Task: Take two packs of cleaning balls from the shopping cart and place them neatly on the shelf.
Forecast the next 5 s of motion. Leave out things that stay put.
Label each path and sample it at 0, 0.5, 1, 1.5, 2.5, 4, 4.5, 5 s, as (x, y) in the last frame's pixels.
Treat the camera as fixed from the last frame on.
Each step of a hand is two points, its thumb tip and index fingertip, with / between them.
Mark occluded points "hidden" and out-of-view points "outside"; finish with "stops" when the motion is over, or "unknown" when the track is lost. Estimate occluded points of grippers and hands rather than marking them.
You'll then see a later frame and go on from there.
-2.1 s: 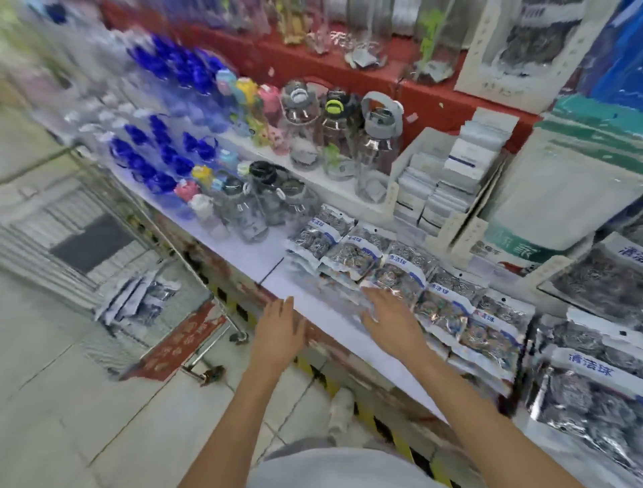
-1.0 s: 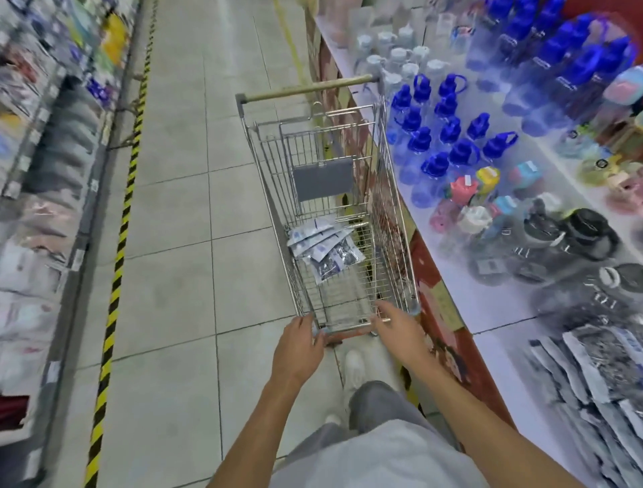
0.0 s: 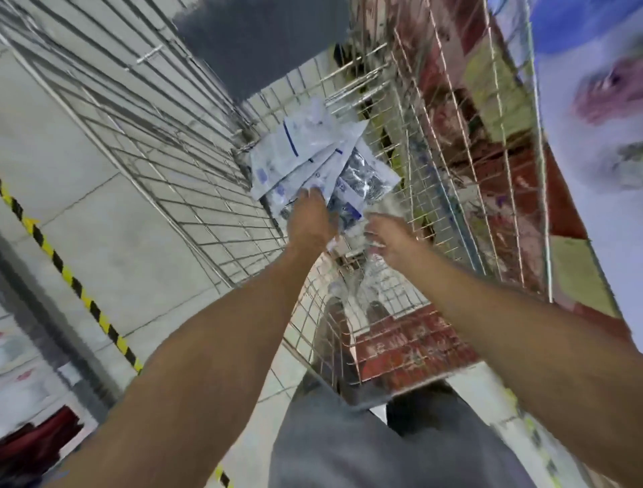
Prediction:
silver pack of steel cleaning balls: (362, 186) (356, 189) (405, 214) (494, 302) outside outside outside outside
silver pack of steel cleaning balls: (337, 161) (337, 156) (351, 196) (366, 247) (625, 435) outside outside outside
left hand: (335, 209)/(312, 191) (319, 196)/(307, 176) (339, 215)/(326, 198) (354, 391)/(355, 293) outside outside outside outside
right hand: (363, 217)/(365, 220) (350, 196)/(355, 202) (420, 228)/(436, 215) (562, 340)/(551, 320) outside outside outside outside

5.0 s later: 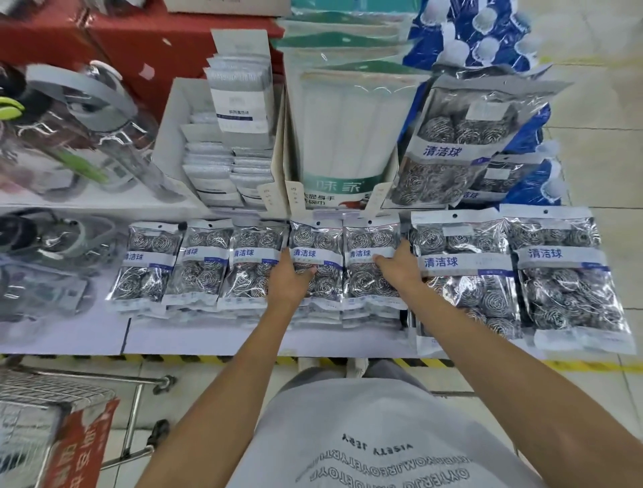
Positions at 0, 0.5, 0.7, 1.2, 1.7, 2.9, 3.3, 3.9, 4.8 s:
left hand: (315, 267)/(288, 246) (294, 286)/(283, 274) (261, 320)/(244, 305) outside outside outside outside outside outside
right hand: (375, 256)/(399, 242) (361, 277)/(366, 267) (325, 305)/(325, 283) (162, 470)/(159, 436) outside outside outside outside outside

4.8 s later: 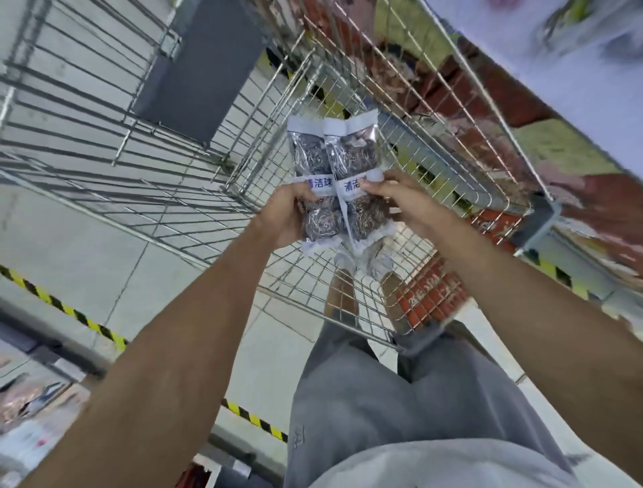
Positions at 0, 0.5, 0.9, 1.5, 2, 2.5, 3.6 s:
silver pack of steel cleaning balls: (315, 185) (407, 238) (575, 323) outside outside outside outside
silver pack of steel cleaning balls: (360, 181) (517, 234) outside outside outside outside outside
left hand: (318, 203)/(328, 194) (457, 288)/(437, 257) (625, 416)/(591, 354) outside outside outside outside
right hand: (360, 185)/(368, 180) (557, 269)/(523, 214) outside outside outside outside outside

